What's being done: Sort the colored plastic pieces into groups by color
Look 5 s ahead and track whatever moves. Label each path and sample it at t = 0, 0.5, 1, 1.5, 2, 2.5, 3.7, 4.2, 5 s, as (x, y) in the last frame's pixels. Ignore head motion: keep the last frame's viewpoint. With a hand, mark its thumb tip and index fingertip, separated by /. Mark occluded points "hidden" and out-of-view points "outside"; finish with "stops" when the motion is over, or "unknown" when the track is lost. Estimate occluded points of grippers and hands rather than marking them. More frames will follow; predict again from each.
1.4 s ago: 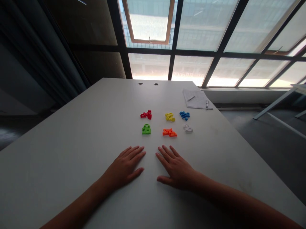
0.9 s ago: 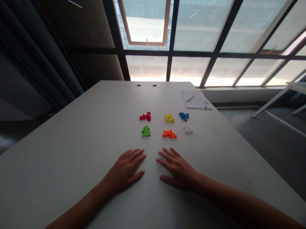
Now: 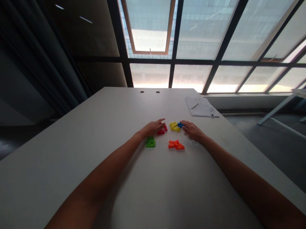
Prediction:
pile of colored plastic pieces: (170, 134) (171, 141) (160, 139) (157, 137) (130, 137) (118, 139) (112, 139) stops
left hand: (165, 123)/(165, 119) (174, 127)/(171, 130) (194, 155)/(191, 133) (185, 144)/(185, 135) (153, 137)/(154, 129) (130, 130)/(131, 123) (153, 157)/(155, 144) (153, 159)/(156, 144) (159, 171)/(160, 147)
right hand: (182, 127)/(179, 122) (192, 130)/(187, 125) (202, 128)/(198, 122) (195, 129)/(191, 127) (189, 132)/(186, 131) (187, 135)/(185, 134) (185, 140)/(183, 137) (181, 148)/(177, 140) (168, 168)/(165, 148)

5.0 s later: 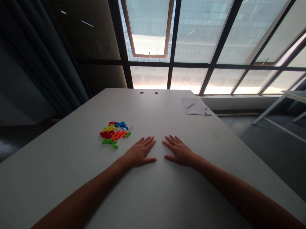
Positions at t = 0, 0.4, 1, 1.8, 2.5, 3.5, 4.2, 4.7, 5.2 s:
pile of colored plastic pieces: (114, 133) (114, 133) (114, 133) (114, 133) (114, 133) (114, 133) (114, 133) (117, 133) (125, 137)
left hand: (156, 161)/(157, 141) (156, 161)/(157, 141) (157, 160)/(157, 141) (157, 160)/(157, 142) (156, 160)/(157, 142) (156, 160)/(157, 142) (154, 155)/(156, 142) (125, 127)/(121, 120) (134, 132)/(134, 124)

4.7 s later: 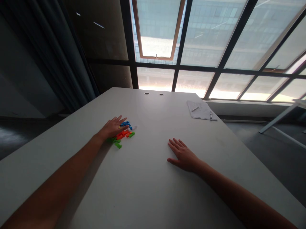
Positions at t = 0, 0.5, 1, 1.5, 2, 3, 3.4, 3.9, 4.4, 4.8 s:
pile of colored plastic pieces: (121, 132) (129, 136) (156, 153) (160, 164) (163, 163) (160, 165) stops
blue plastic block: hidden hidden hidden hidden hidden (176, 154) (179, 151) (187, 129) (188, 126) (188, 126)
left hand: (129, 127)/(126, 119) (138, 132)/(138, 125) (162, 154)/(165, 143) (171, 152)/(175, 146) (158, 169)/(161, 146) (151, 143)/(153, 136) stops
right hand: (167, 161)/(167, 143) (167, 161)/(166, 144) (170, 153)/(168, 139) (176, 144)/(171, 141) (174, 146)/(169, 144) (180, 150)/(176, 149) (180, 149)/(178, 150) (184, 140)/(186, 131) (182, 145)/(178, 139) (177, 155)/(174, 154)

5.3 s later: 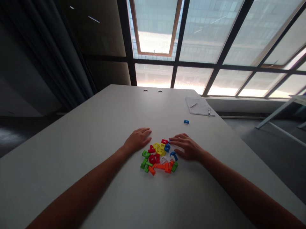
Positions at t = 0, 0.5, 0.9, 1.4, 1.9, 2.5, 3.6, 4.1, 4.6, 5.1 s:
blue plastic peg: (170, 142) (184, 126) (186, 124) stops
white plastic peg: (180, 153) (180, 153) (180, 153) (181, 152) (186, 142) hidden hidden hidden hidden hidden
blue plastic block: (167, 148) (167, 148) (167, 148) (167, 148) (167, 148) (167, 148) (181, 126) stops
right hand: (175, 150)/(169, 144) (181, 136)/(182, 127) (181, 135)/(183, 124) (180, 153)/(180, 153) (186, 139)/(185, 139) (175, 152)/(170, 148) (182, 135)/(181, 128) (182, 135)/(181, 127) (175, 156)/(173, 156) (175, 158)/(170, 157)

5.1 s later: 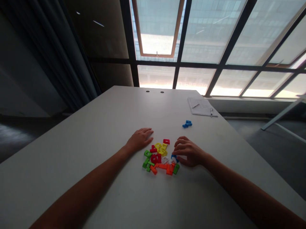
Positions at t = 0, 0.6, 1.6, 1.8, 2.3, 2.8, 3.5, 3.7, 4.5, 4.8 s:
pair of blue plastic pegs: (175, 158) (174, 147) (188, 127) stops
red plastic block: (166, 141) (166, 141) (166, 141) (166, 141) (165, 140) (160, 125) (160, 121) stops
yellow plastic peg: hidden hidden hidden hidden (164, 146) (164, 146) (164, 146) (165, 146) (169, 127) (171, 121)
right hand: (177, 158)/(172, 157) (176, 145)/(174, 146) (190, 131)/(188, 128) (189, 131)/(186, 128) (170, 153)/(164, 142) (161, 134)/(159, 126) (165, 137)/(161, 137) (167, 148)/(163, 148) (167, 130)/(170, 128) (168, 127)/(170, 123)

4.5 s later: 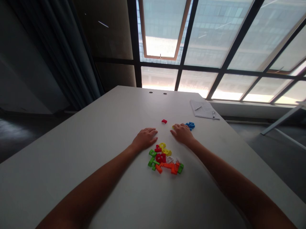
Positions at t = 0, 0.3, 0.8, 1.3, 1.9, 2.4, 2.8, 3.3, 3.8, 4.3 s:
yellow plastic peg: (174, 128) (175, 122) stops
yellow plastic block: (162, 146) (162, 146) (162, 146) (162, 144) (163, 141) (172, 135) (174, 126) (175, 123) stops
yellow plastic piece: (168, 153) (168, 153) (168, 153) (168, 153) (168, 153) (168, 153) (168, 153) (168, 153) (169, 153) (172, 145)
right hand: (171, 131)/(173, 129) (172, 127)/(173, 124) (173, 132)/(171, 125) (169, 147)/(164, 143) (168, 149)/(162, 145) (170, 142)/(169, 137) (171, 134)/(173, 128) (175, 133)/(171, 129) (172, 150)/(167, 152) (173, 148)/(171, 146)

